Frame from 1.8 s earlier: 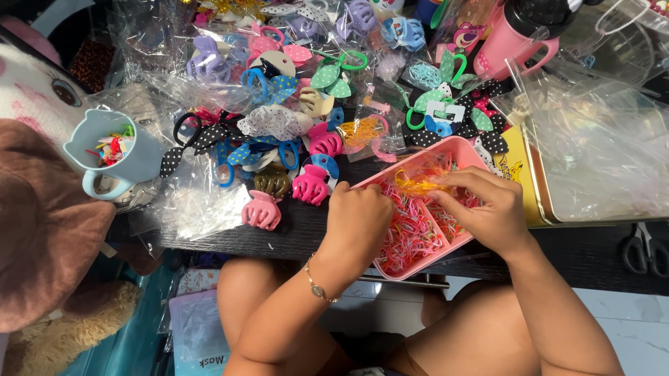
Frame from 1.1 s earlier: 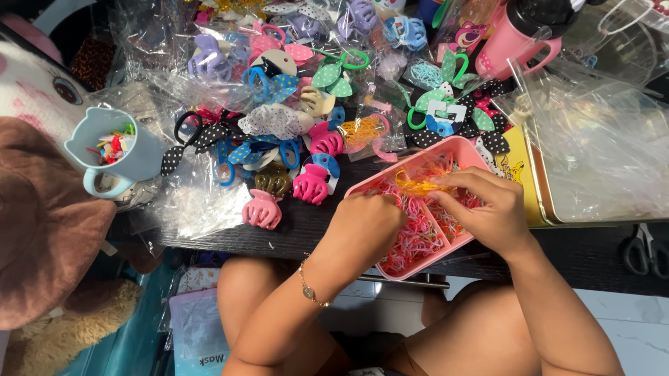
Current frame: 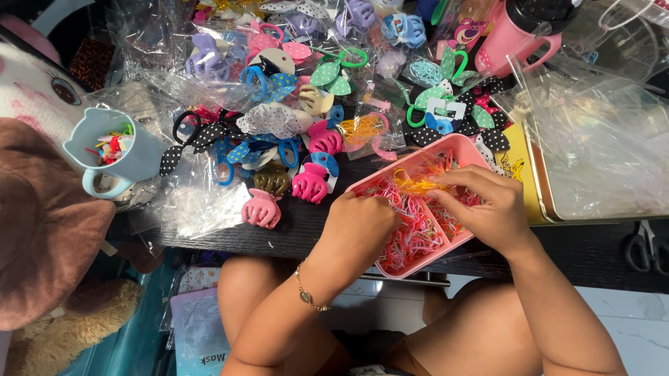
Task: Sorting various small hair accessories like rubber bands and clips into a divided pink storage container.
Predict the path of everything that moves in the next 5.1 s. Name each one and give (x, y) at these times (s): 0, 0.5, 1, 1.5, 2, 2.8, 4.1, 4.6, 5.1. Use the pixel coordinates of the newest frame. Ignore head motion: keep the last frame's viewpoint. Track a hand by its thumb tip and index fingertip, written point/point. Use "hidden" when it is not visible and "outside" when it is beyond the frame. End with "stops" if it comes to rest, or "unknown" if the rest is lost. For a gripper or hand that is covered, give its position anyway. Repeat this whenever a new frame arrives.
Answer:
left hand: (381, 223)/(385, 225) (379, 222)/(384, 222) (386, 212)/(397, 206) (391, 179)/(401, 174) (398, 183)/(407, 183) (393, 190)/(388, 184) (373, 212)/(387, 203) (384, 211)/(393, 203) (381, 214)/(385, 216)

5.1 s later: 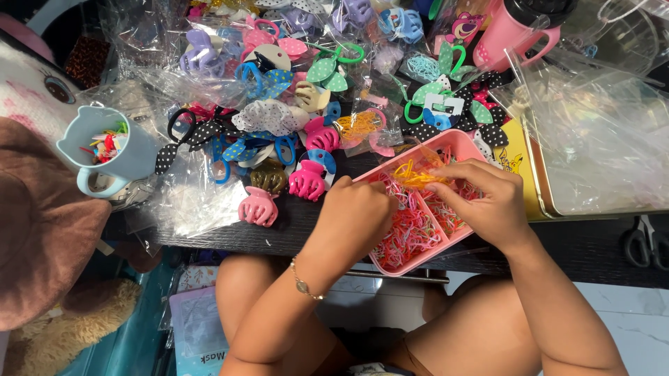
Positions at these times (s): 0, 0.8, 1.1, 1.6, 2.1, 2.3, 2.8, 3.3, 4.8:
left hand: (379, 210)/(383, 213) (389, 215)/(390, 203) (392, 203)/(398, 194) (397, 198)/(401, 192) (387, 203)/(395, 199) (383, 200)/(392, 198) (400, 225)/(397, 225) (382, 209)/(392, 204) (399, 217)/(403, 208)

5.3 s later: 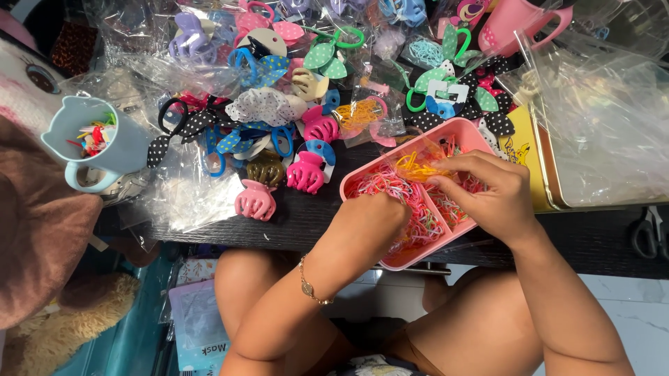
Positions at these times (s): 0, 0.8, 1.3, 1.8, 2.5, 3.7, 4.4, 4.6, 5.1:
left hand: (390, 228)/(392, 222) (400, 210)/(402, 202) (395, 201)/(398, 187) (393, 166)/(392, 162) (402, 170)/(405, 175) (386, 217)/(394, 211) (391, 210)/(400, 199) (389, 214)/(397, 219) (397, 224)/(399, 227)

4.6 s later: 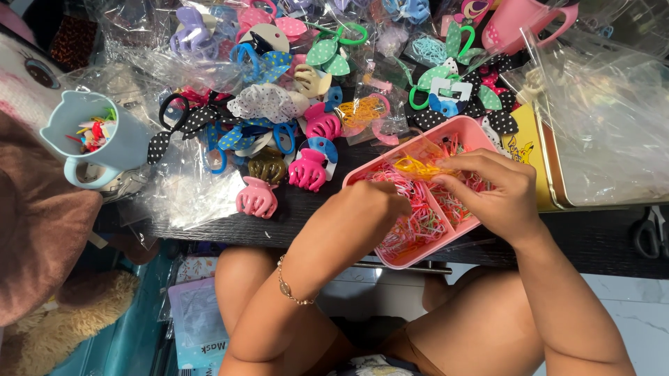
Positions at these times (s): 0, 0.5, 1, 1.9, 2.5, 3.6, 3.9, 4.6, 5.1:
small clear bag of yellow rubber bands: (417, 167) (417, 168) (417, 169) (420, 170) (419, 168) (419, 169) (419, 168) (423, 176) (433, 161)
left hand: (392, 212)/(399, 218) (399, 223)/(401, 226) (398, 228)/(406, 222) (388, 196)/(409, 181) (387, 193)/(405, 192) (392, 209)/(399, 201) (394, 208)/(399, 199) (409, 161)/(410, 155) (415, 205)/(410, 199)
right hand: (435, 174)/(437, 165) (435, 175)/(436, 166) (435, 177)/(437, 167) (434, 177)/(437, 167) (435, 177)/(438, 167) (436, 177)/(437, 167) (436, 176)/(437, 167) (437, 181)/(437, 170) (451, 169)/(457, 158)

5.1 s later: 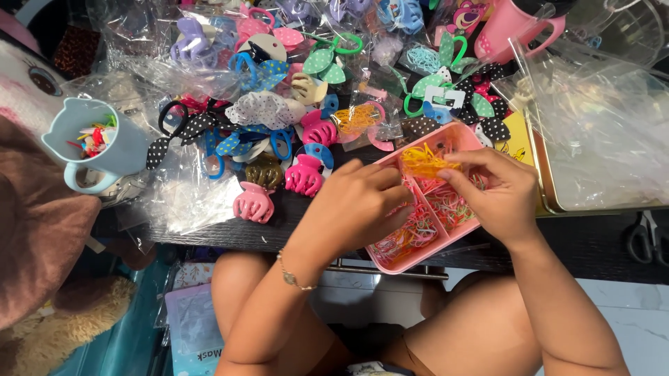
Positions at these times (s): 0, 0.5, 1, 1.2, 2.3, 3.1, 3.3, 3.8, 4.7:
small clear bag of yellow rubber bands: (426, 162) (423, 164) (422, 165) (422, 166) (423, 169) (425, 179) (401, 172) (376, 150) (374, 149)
left hand: (409, 204)/(404, 199) (404, 202)/(407, 195) (398, 204)/(400, 197) (396, 232)/(399, 228) (405, 184)/(412, 178) (428, 208)/(406, 123) (393, 179)/(407, 161) (384, 160)/(377, 149) (378, 161)/(369, 155)
right hand: (445, 170)/(450, 159) (440, 171)/(445, 161) (438, 172)/(444, 162) (437, 172)/(443, 162) (435, 175)/(438, 164) (448, 182)/(453, 175) (431, 189)/(457, 158) (405, 226)/(409, 217) (403, 229)/(405, 226)

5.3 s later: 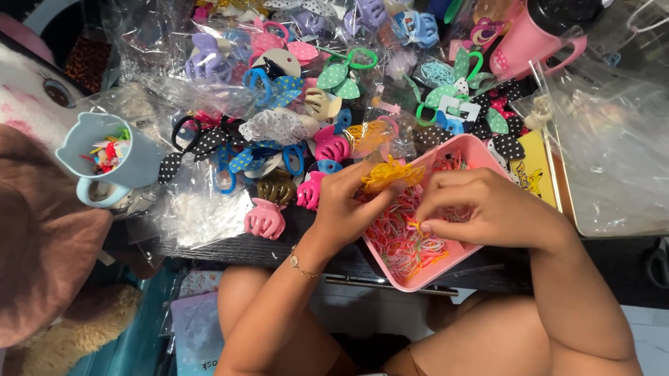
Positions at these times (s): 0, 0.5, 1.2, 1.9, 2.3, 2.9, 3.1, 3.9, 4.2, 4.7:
small clear bag of yellow rubber bands: (393, 173) (393, 174) (393, 174) (406, 193) (413, 198) (384, 168) stops
left hand: (399, 183)/(388, 185) (400, 183)/(389, 182) (396, 186)/(387, 180) (400, 200)/(403, 181) (387, 197)/(409, 183) (395, 175)/(378, 173) (397, 178)/(384, 172) stops
right hand: (425, 226)/(419, 224) (426, 224)/(415, 219) (393, 246)/(392, 241) (453, 206)/(460, 199) (454, 194)/(459, 202) (391, 250)/(380, 231) (395, 250)/(391, 235) (397, 239)/(404, 236) (417, 224)/(416, 218) (419, 221)/(410, 215)

